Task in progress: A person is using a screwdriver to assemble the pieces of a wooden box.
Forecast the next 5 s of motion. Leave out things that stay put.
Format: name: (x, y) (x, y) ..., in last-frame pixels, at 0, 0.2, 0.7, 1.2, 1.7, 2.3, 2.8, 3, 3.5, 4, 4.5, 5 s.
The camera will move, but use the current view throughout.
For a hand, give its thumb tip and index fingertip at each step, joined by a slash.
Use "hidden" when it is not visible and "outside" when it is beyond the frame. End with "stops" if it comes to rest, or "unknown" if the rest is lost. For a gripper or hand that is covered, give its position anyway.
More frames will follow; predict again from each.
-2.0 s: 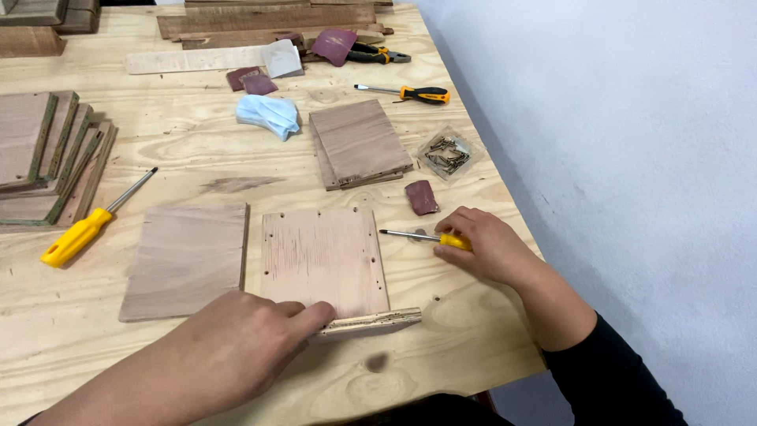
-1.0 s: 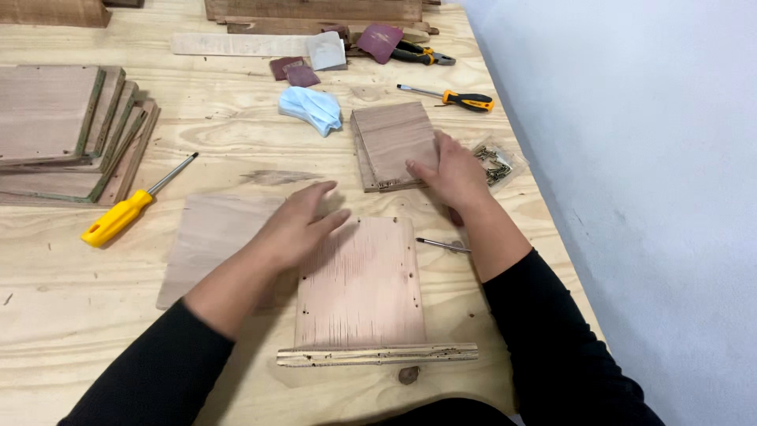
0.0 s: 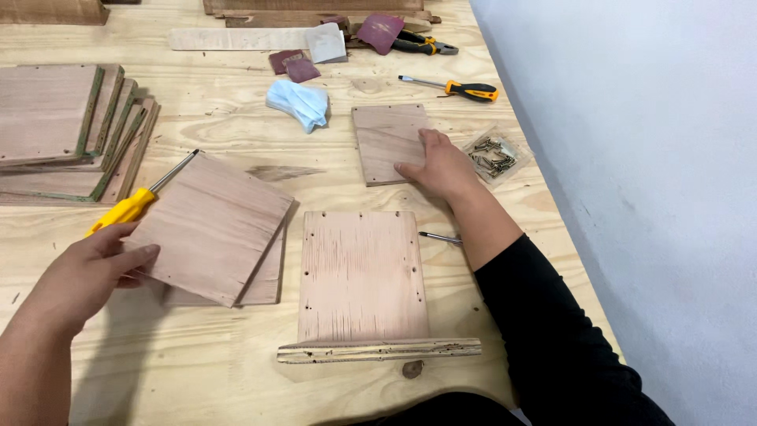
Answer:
L-shaped plywood box assembly: (367, 298) (367, 298) (367, 298) (367, 298) (357, 314) (363, 259) (345, 326) (357, 340) (378, 311) (391, 378) (414, 387) (416, 368)
plywood panel with drilled holes: (392, 144) (392, 144) (386, 143) (420, 111) (401, 229) (541, 139) (426, 206) (414, 232) (436, 231) (397, 243) (419, 261) (404, 249)
plywood panel with dark rough edge: (213, 227) (227, 235) (217, 236) stops
left hand: (150, 247)/(152, 226) (190, 230)/(164, 220) (363, 136)/(344, 143) (350, 193)/(334, 185) (308, 251)/(305, 233) (343, 238)/(327, 198) (338, 323)/(291, 277) (377, 383)/(318, 321) (342, 253)/(330, 179) (357, 367)/(301, 254) (374, 393)/(356, 318) (376, 385)/(348, 324)
right hand: (396, 167)/(421, 131) (398, 166)/(423, 130) (412, 147)/(430, 119) (464, 131)/(463, 122) (457, 239)/(442, 220) (573, 187)/(548, 164) (482, 255)/(476, 247) (477, 281)/(465, 278) (514, 269)/(486, 270) (482, 226)/(442, 199) (489, 227)/(446, 211) (502, 246)/(455, 236)

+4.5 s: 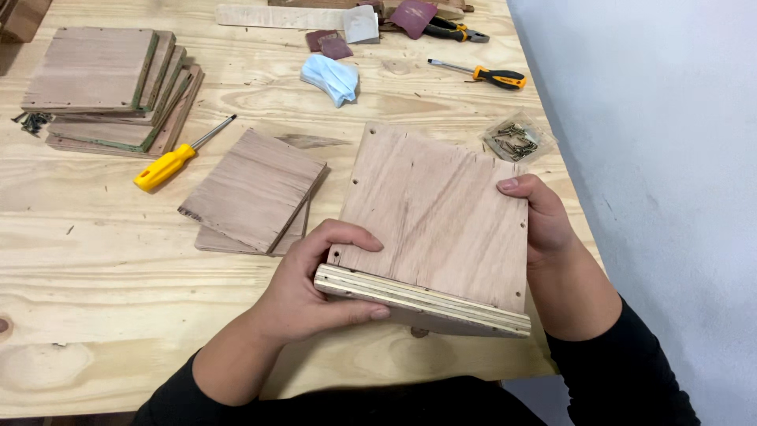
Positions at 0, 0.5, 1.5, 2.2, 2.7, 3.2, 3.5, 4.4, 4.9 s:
L-shaped plywood box assembly: (421, 308) (419, 298) (417, 276) (430, 272) (429, 274) (432, 260) stops
plywood panel with drilled holes: (434, 218) (424, 204) (404, 180) (411, 182) (407, 184) (405, 173) stops
left hand: (384, 313)/(373, 245) (386, 311)/(365, 253) (392, 293)/(361, 244) (402, 288)/(373, 241) (403, 290)/(372, 242) (409, 280)/(377, 238) stops
right hand: (503, 187)/(463, 174) (515, 202)/(470, 195) (512, 220)/(510, 235) (519, 219)/(506, 233) (516, 220)/(506, 232) (520, 201)/(514, 219) (519, 200)/(506, 213) (520, 202)/(511, 218) (520, 202)/(510, 218)

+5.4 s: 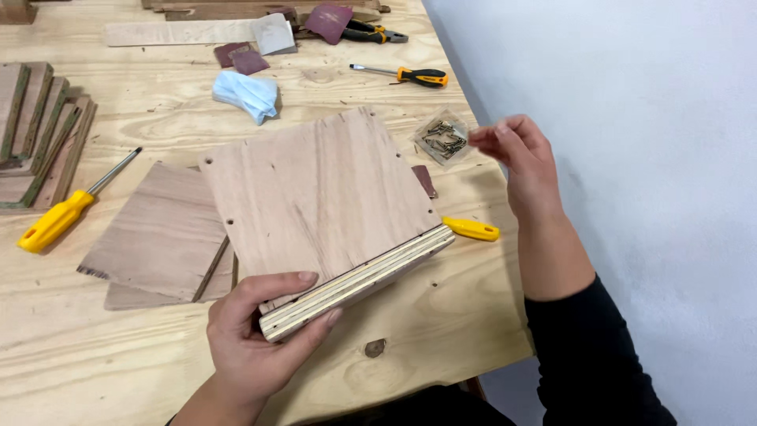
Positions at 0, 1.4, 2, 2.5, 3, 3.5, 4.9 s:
L-shaped plywood box assembly: (361, 285) (359, 282) (359, 288) (359, 289) (371, 278) (382, 264) (381, 268)
left hand: (335, 316)/(305, 281) (331, 314)/(299, 279) (332, 322)/(303, 285) (332, 324)/(304, 287) (350, 313)/(319, 277) (364, 299)/(334, 269) (362, 305)/(340, 271)
right hand: (494, 130)/(484, 138) (446, 274)/(446, 274) (434, 260)/(450, 238) (431, 261)/(428, 218) (453, 144)/(450, 137) (434, 144)/(432, 146) (362, 326)/(350, 332)

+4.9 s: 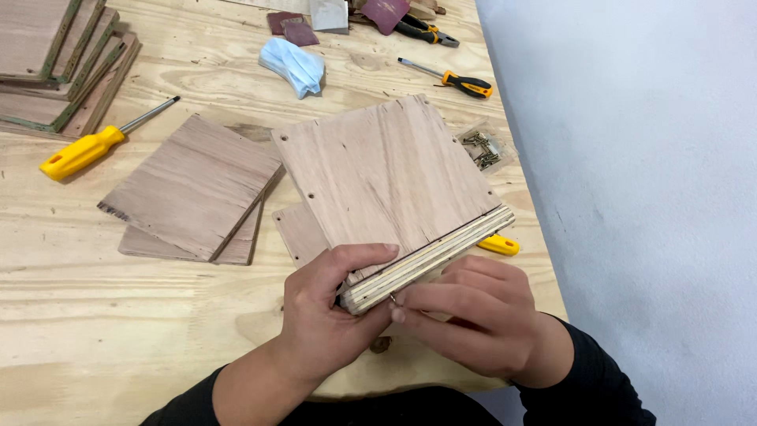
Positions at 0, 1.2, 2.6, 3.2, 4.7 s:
L-shaped plywood box assembly: (428, 259) (395, 291) (437, 261) stops
right hand: (412, 312)/(398, 316) (390, 313)/(400, 274) (483, 160)/(473, 158) (478, 155)/(474, 156) (476, 160)/(472, 161)

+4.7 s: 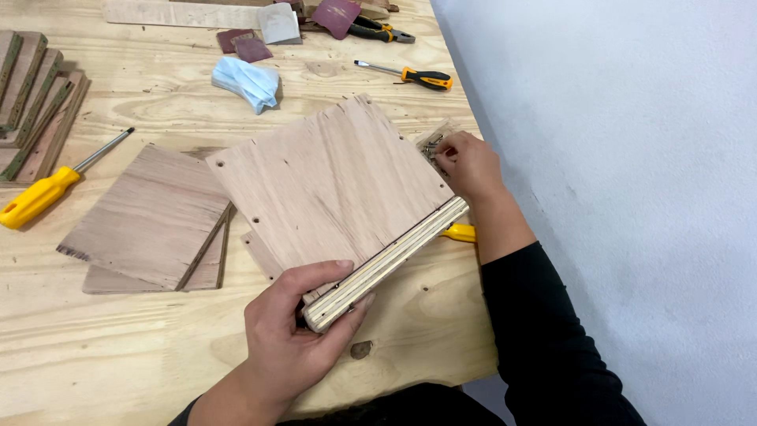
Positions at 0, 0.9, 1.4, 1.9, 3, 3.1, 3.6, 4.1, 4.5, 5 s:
yellow-handled Phillips screwdriver: (454, 231) (454, 231) (454, 231) (454, 231) (454, 231) (454, 231) (454, 233) (484, 270) (552, 290) (549, 291)
right hand: (442, 155)/(438, 156) (418, 294)/(427, 296) (414, 288)/(435, 285) (431, 274)/(427, 305) (427, 283)/(429, 298) (429, 280)/(427, 309) (457, 237)/(458, 225) (501, 289)/(506, 282) (557, 309)/(582, 296) (557, 300)/(580, 297)

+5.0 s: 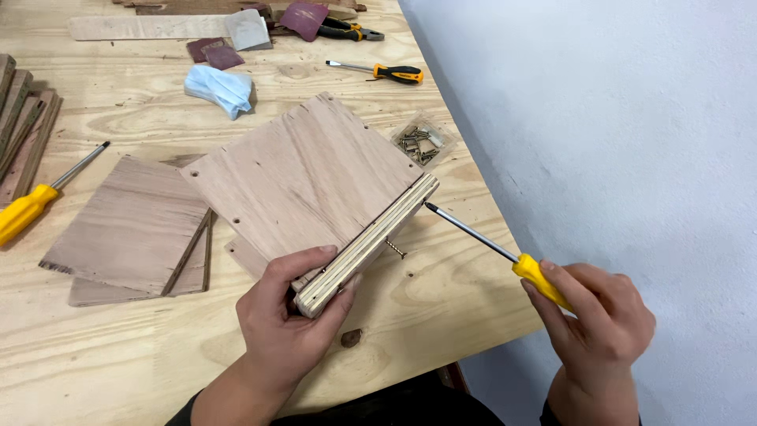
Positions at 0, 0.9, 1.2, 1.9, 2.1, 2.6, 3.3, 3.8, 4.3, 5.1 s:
L-shaped plywood box assembly: (369, 246) (367, 244) (368, 245) (369, 244) (369, 245) (371, 243) (374, 243) (374, 238) (373, 237) (384, 233)
plywood panel with drilled holes: (303, 182) (298, 185) (298, 185) (298, 183) (298, 184) (298, 183) (296, 185) (291, 187) (286, 191) (295, 201)
yellow-handled Phillips screwdriver: (520, 264) (511, 257) (516, 254) (517, 310) (516, 310) (521, 309) (518, 301) (513, 292) (518, 277) (523, 256)
brass wood screw: (426, 204) (421, 199) (422, 199) hidden hidden hidden hidden hidden (408, 195) (407, 199)
brass wood screw: (395, 248) (395, 246) (395, 246) (397, 244) (397, 244) (398, 244) (401, 239) (400, 233) (399, 230) (409, 218)
left hand: (353, 284)/(325, 255) (354, 285)/(327, 256) (353, 284)/(327, 255) (355, 282)/(328, 253) (354, 283)/(328, 253) (357, 281)/(329, 253) (361, 280)/(335, 254) (360, 278)/(337, 254) (360, 281)/(342, 255) (349, 326)/(327, 256)
right hand: (530, 272)/(549, 266) (533, 272)/(530, 257) (524, 271)/(545, 258) (523, 326)/(558, 316) (520, 321)/(553, 318) (537, 316)/(550, 307) (537, 331)/(551, 296) (538, 314)/(532, 285) (537, 293)/(538, 271) (534, 278)/(537, 259)

